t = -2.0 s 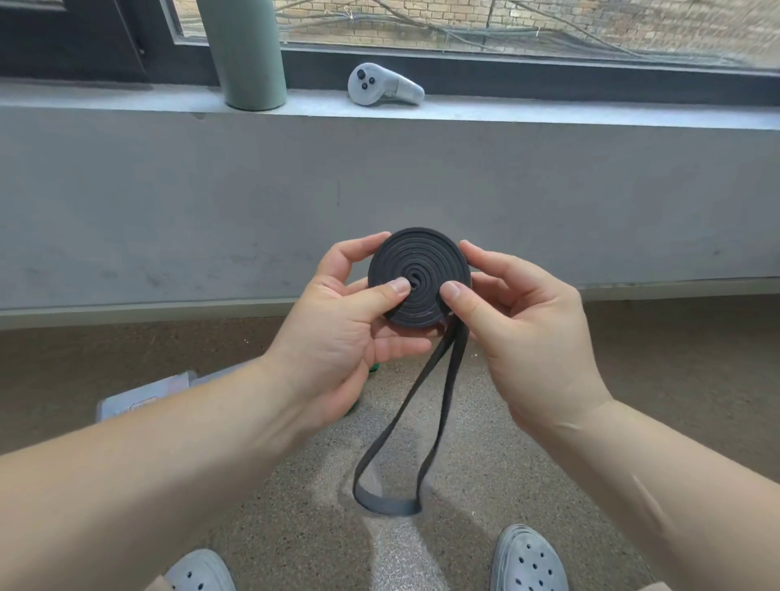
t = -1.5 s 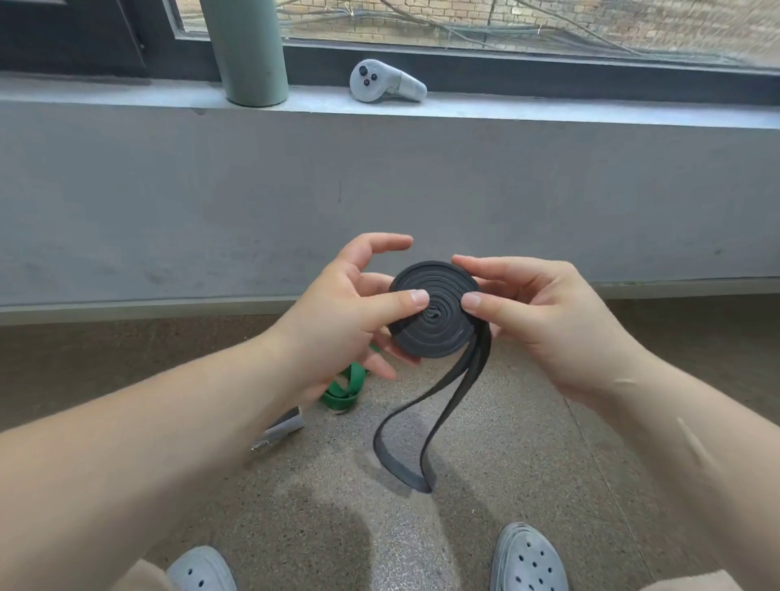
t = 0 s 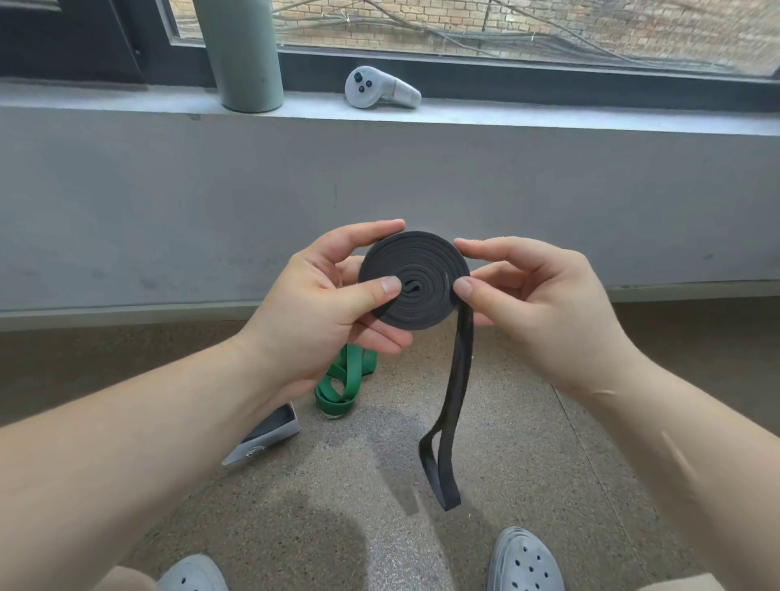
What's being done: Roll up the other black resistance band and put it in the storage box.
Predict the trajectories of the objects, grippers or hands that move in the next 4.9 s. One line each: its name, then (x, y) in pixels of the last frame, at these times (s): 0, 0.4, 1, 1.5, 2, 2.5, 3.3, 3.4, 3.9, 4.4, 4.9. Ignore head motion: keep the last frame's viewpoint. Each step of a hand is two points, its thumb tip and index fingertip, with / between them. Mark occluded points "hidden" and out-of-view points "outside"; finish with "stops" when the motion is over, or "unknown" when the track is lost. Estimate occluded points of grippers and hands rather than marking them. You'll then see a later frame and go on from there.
black resistance band: (413, 281) (422, 277) (431, 348) (427, 299) (418, 281) (431, 347) (413, 279) (415, 278) (439, 329) (430, 337) (410, 273)
left hand: (395, 286)/(406, 230) (408, 285)/(401, 242) (424, 354)/(457, 293) (420, 305)/(424, 243) (413, 286)/(402, 228) (428, 351)/(449, 291) (408, 280)/(404, 222) (407, 277)/(402, 224) (408, 302)/(407, 258) (423, 330)/(447, 275) (396, 270)/(396, 216)
right hand: (460, 284)/(457, 248) (460, 277)/(461, 237) (454, 314)/(464, 287) (463, 293)/(462, 257) (457, 285)/(455, 242) (455, 323)/(450, 286) (464, 287)/(458, 244) (460, 282)/(457, 238) (474, 302)/(450, 273) (457, 301)/(471, 285) (470, 282)/(467, 252)

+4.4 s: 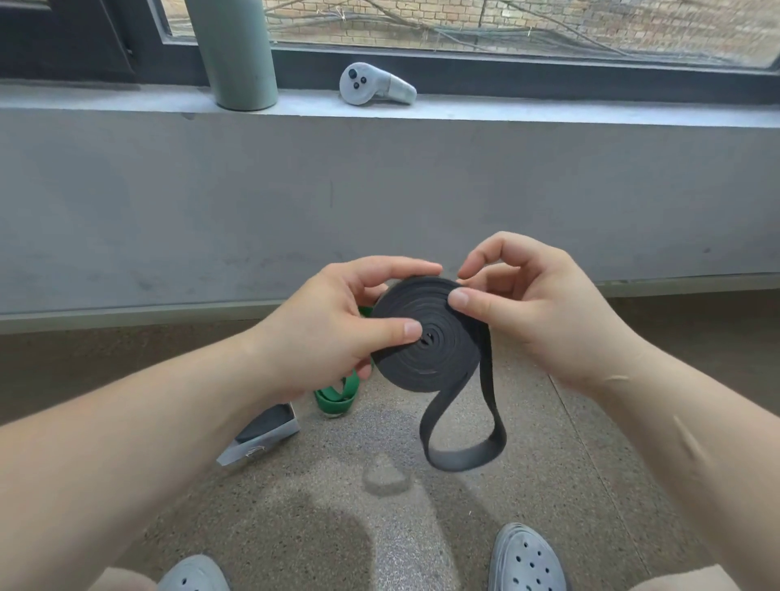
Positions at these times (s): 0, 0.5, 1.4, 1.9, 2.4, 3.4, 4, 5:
black resistance band: (427, 334) (405, 270) (440, 320) (415, 297) (404, 262) (440, 338) (409, 294) (320, 396)
translucent plastic storage box: (262, 434) (262, 434) (262, 434) (262, 434) (262, 434) (262, 434) (262, 434) (239, 403)
left hand: (419, 327)/(443, 271) (391, 267)/(391, 213) (431, 310)/(418, 238) (407, 311)/(410, 240) (398, 277)/(377, 220) (424, 336)/(443, 265) (396, 297)/(392, 239) (244, 449)/(247, 421)
right hand: (453, 297)/(467, 281) (466, 278)/(462, 248) (476, 299)/(468, 275) (467, 286)/(474, 271) (466, 273)/(468, 243) (479, 314)/(472, 278) (438, 288)/(445, 246) (331, 386)/(342, 375)

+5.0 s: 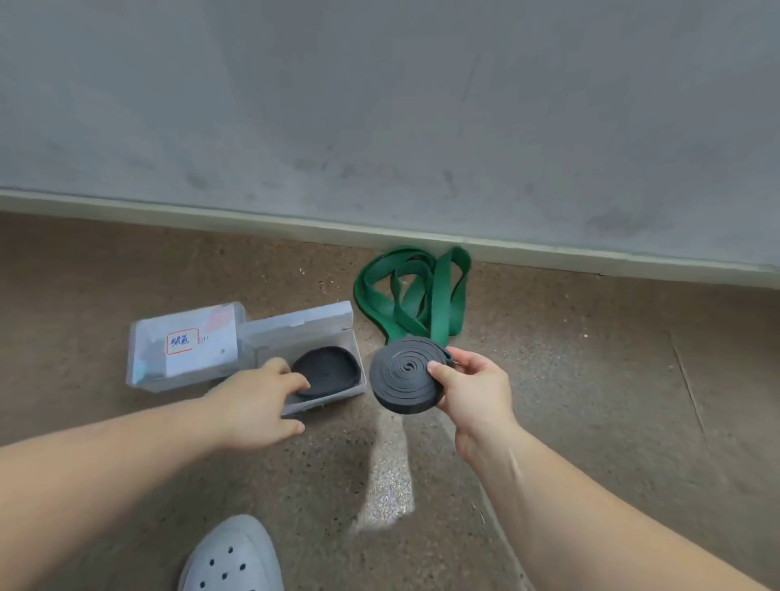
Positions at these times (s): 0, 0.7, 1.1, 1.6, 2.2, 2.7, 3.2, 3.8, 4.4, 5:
black resistance band: (408, 373) (413, 399) (437, 441) (376, 442) (374, 446) (374, 446) (375, 445) (376, 445) (376, 448) (380, 487)
translucent plastic storage box: (305, 362) (329, 401) (358, 440) (354, 435) (358, 440) (357, 441) (359, 435) (357, 434) (359, 434) (361, 445)
left hand: (307, 423)/(311, 382) (343, 490)/(347, 440) (354, 491)/(364, 453) (340, 477)/(357, 429) (337, 515)/(369, 461) (345, 539)/(386, 457) (344, 553)/(391, 471) (344, 546)/(389, 464) (334, 561)/(386, 466) (350, 535)/(330, 524)
right hand: (425, 364)/(439, 351) (429, 389)/(438, 374) (452, 433)/(464, 417) (390, 433)/(407, 423) (376, 454)/(395, 439) (384, 481)/(406, 440) (387, 475)/(415, 460) (389, 481)/(407, 456) (411, 403)/(428, 363) (407, 434)/(413, 429)

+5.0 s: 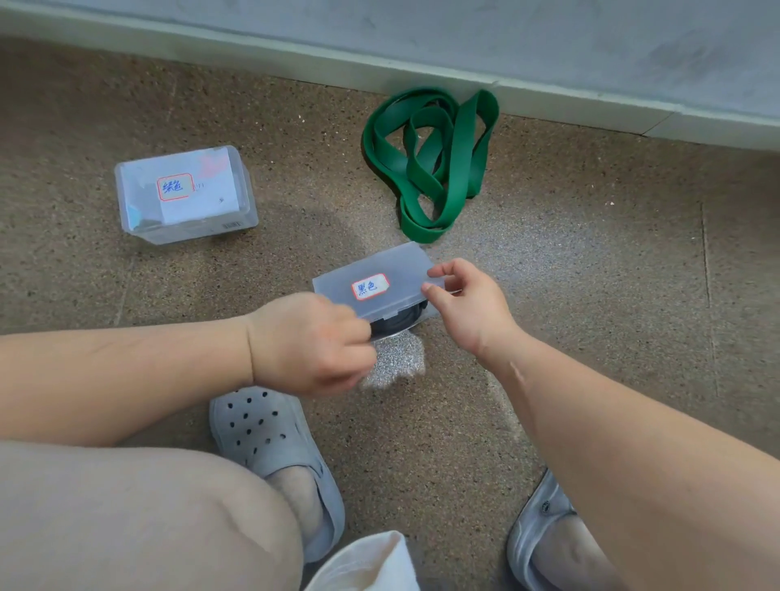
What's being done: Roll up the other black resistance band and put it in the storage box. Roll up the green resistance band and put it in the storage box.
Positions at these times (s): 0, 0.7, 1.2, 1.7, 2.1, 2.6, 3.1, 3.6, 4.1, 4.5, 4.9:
translucent plastic storage box: (374, 292) (384, 295) (498, 181) hidden hidden hidden hidden hidden (334, 117) (334, 99) hidden
green resistance band: (429, 158) (429, 158) (429, 158) (429, 158) (429, 158) (429, 158) (429, 158) (429, 158) (429, 158) (429, 158) (439, 132)
left hand: (367, 361)/(348, 351) (375, 353)/(388, 254) (454, 235)/(457, 135) outside outside outside (689, 144)/outside (356, 188)/(418, 74) (312, 253)/(368, 200) (335, 255)/(369, 191) (403, 234)/(427, 165)
right hand: (422, 283)/(428, 279) (422, 326)/(427, 311) (516, 192)/(568, 125) outside outside outside outside (417, 124)/(427, 115) (390, 211)/(401, 201) (445, 261)/(432, 237) (440, 218)/(436, 206)

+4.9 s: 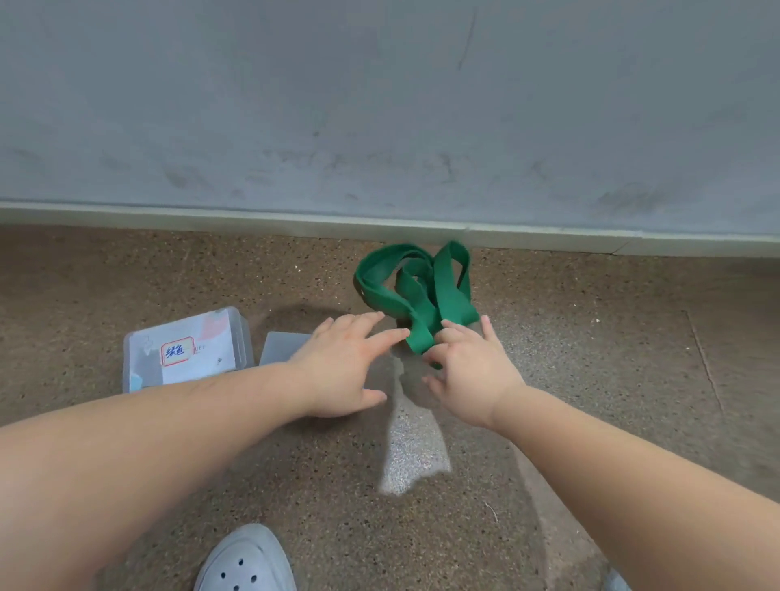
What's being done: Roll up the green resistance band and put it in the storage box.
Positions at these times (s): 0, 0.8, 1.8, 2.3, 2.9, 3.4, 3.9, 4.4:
green resistance band: (417, 290) hidden outside outside (739, 482) outside outside outside
left hand: (390, 393)/(407, 324) outside (701, 546)/(669, 445) (652, 510)/(631, 459) (732, 287)/(720, 279) (776, 487)/(761, 417) outside unknown

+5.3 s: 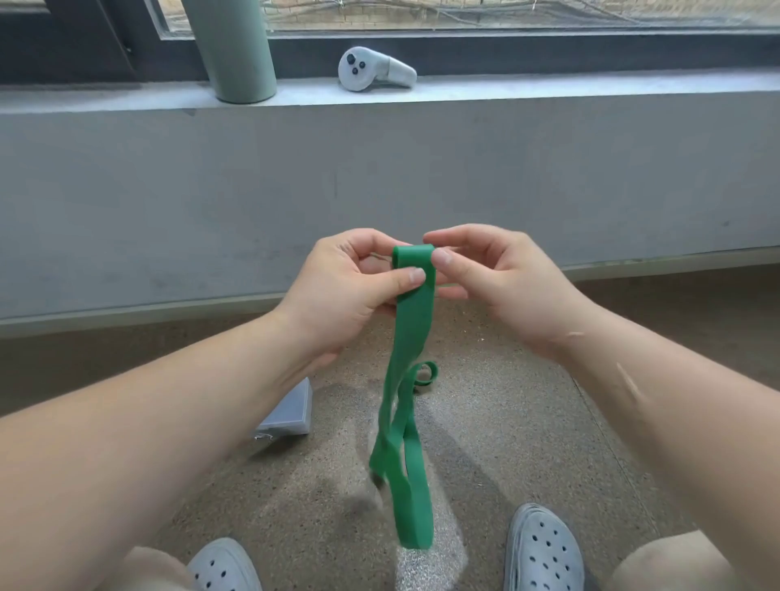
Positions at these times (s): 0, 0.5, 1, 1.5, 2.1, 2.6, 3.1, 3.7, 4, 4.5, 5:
green resistance band: (407, 366) (421, 364) (421, 364) (412, 359) (401, 349) (420, 363) (420, 362) (417, 374) (422, 369) (422, 381) (422, 366)
left hand: (415, 278)/(414, 262) (438, 283)/(436, 270) (440, 295)/(436, 271) (413, 262)/(418, 242) (410, 254)/(413, 234) (442, 292)/(421, 278) (443, 253)/(431, 273) (433, 278)/(431, 273) (428, 279)/(430, 268) (414, 292)/(412, 284) (412, 274)/(422, 262)
right hand: (433, 260)/(425, 248) (443, 269)/(448, 268) (446, 261)/(463, 267) (435, 269)/(446, 274) (426, 259)/(428, 260) (448, 262)/(445, 257) (449, 258)/(461, 263) (442, 277)/(438, 262) (457, 261)/(443, 273) (425, 292)/(433, 288) (444, 257)/(446, 274)

